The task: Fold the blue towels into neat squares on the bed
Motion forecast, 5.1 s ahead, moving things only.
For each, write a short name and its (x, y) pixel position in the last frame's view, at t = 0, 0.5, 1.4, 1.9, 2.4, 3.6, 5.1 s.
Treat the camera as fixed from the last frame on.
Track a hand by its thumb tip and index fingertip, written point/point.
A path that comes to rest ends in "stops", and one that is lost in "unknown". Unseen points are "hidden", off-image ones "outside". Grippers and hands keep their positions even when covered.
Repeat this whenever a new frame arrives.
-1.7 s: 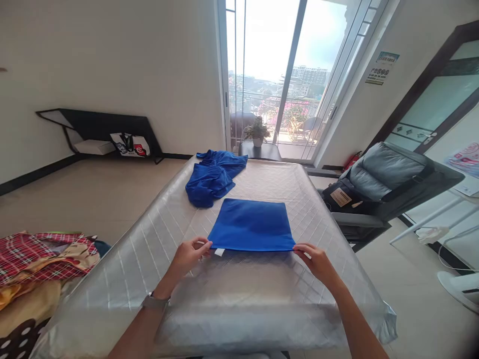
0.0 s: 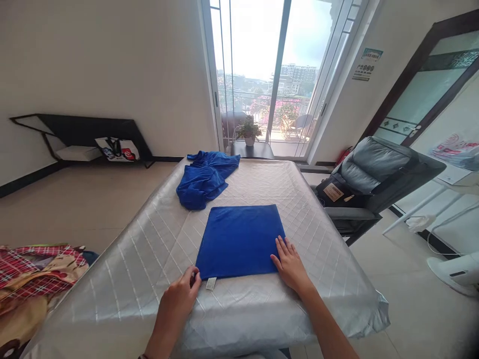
left hand: (197, 275)/(198, 272) (291, 254)/(289, 239) (216, 263)/(204, 245) (277, 239)/(271, 225) (225, 240)/(214, 226) (238, 214)/(228, 206) (227, 212)/(219, 205)
right hand: (272, 253)/(274, 238) (276, 258)/(272, 242) (269, 237)/(274, 226) (271, 237)/(275, 224) (268, 232)/(274, 221) (264, 215)/(270, 206) (265, 212)/(270, 204)

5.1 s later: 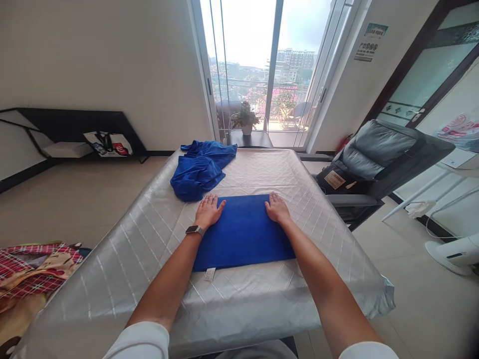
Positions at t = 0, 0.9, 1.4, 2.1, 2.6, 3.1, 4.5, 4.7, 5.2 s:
blue square towel with white tag: (243, 230) (243, 227) (243, 230) (244, 226) (268, 262) (259, 279) (249, 224) stops
left hand: (226, 202)/(217, 195) (209, 199)/(210, 198) (210, 200)/(211, 197) (205, 192)/(202, 185) (142, 217)/(130, 207) (200, 203)/(197, 195) (218, 194)/(220, 192) (217, 194)/(220, 192) (221, 190)/(225, 189)
right hand: (266, 202)/(270, 194) (276, 195)/(274, 192) (274, 195)/(274, 194) (287, 183)/(290, 179) (363, 200)/(368, 203) (308, 197)/(304, 199) (280, 192)/(278, 190) (277, 192)/(274, 189) (269, 197)/(273, 190)

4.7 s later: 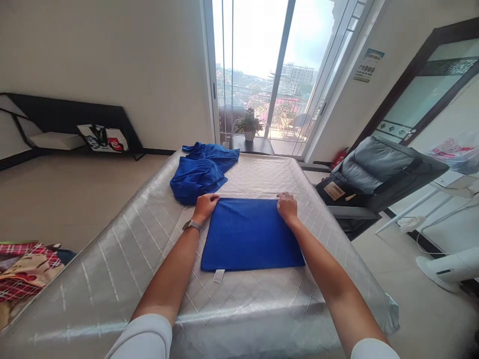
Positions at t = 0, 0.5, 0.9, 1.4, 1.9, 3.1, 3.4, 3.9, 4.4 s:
left hand: (218, 199)/(221, 197) (223, 195)/(227, 194) (278, 210)/(273, 203) (230, 205)/(220, 197) (232, 204)/(222, 197) (226, 219)/(215, 210) (223, 220)/(216, 209) (285, 240)/(281, 223) (230, 235)/(221, 220)
right hand: (280, 201)/(277, 197) (271, 206)/(275, 198) (273, 207)/(276, 198) (272, 205)/(276, 198) (271, 211)/(275, 202) (276, 217)/(277, 206) (276, 230)/(280, 219) stops

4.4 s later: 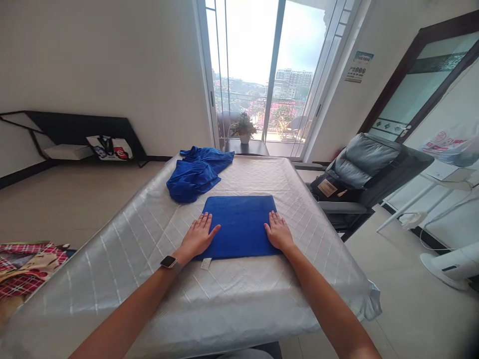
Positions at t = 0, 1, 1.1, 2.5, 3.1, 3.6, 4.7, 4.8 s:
left hand: (221, 227)/(214, 215) (214, 233)/(205, 220) (215, 232)/(206, 217) (218, 253)/(208, 234) (272, 222)/(266, 211) (228, 216)/(218, 207) (215, 220)/(206, 210) (215, 217)/(207, 207)

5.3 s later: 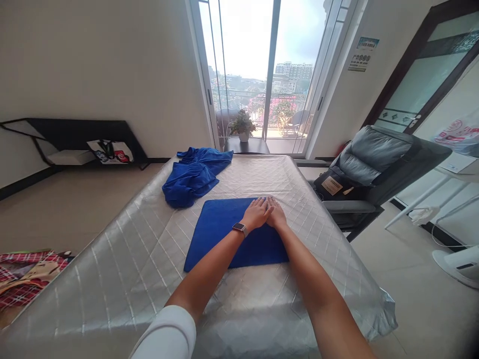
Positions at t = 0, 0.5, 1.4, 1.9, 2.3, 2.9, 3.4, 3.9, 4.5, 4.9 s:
left hand: (271, 208)/(267, 201) (221, 207)/(214, 200) (217, 206)/(209, 199) (272, 207)/(267, 200) (228, 209)/(221, 200) (225, 207)/(216, 200) (272, 218)/(266, 208) (221, 224)/(212, 213) (225, 227)/(218, 216) (274, 241)/(270, 225)
right hand: (264, 208)/(267, 198) (262, 206)/(267, 198) (263, 205)/(268, 197) (265, 207)/(268, 198) (263, 205)/(268, 197) (263, 213)/(268, 204) (265, 215)/(268, 205) (265, 214)/(267, 203) (266, 235)/(271, 222) (268, 238)/(270, 223)

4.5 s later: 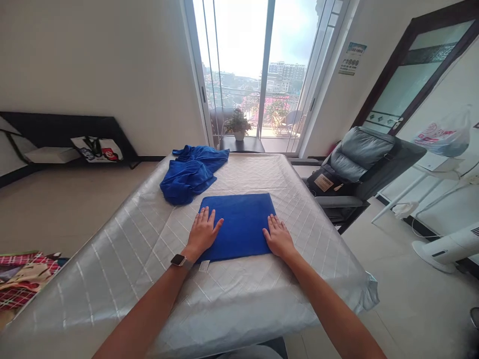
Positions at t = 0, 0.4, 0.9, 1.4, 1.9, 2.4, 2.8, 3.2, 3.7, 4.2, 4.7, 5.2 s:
left hand: (225, 223)/(218, 212) (272, 234)/(268, 219) (220, 258)/(216, 238) (243, 252)/(238, 233) (241, 239)/(236, 223) (212, 248)/(202, 231) (211, 248)/(200, 231) (261, 217)/(253, 206) (222, 213)/(211, 205) (218, 215)/(206, 206) (218, 216)/(206, 207) (244, 204)/(233, 196)
right hand: (264, 229)/(268, 217) (266, 232)/(268, 218) (265, 229)/(268, 217) (266, 245)/(270, 230) unknown

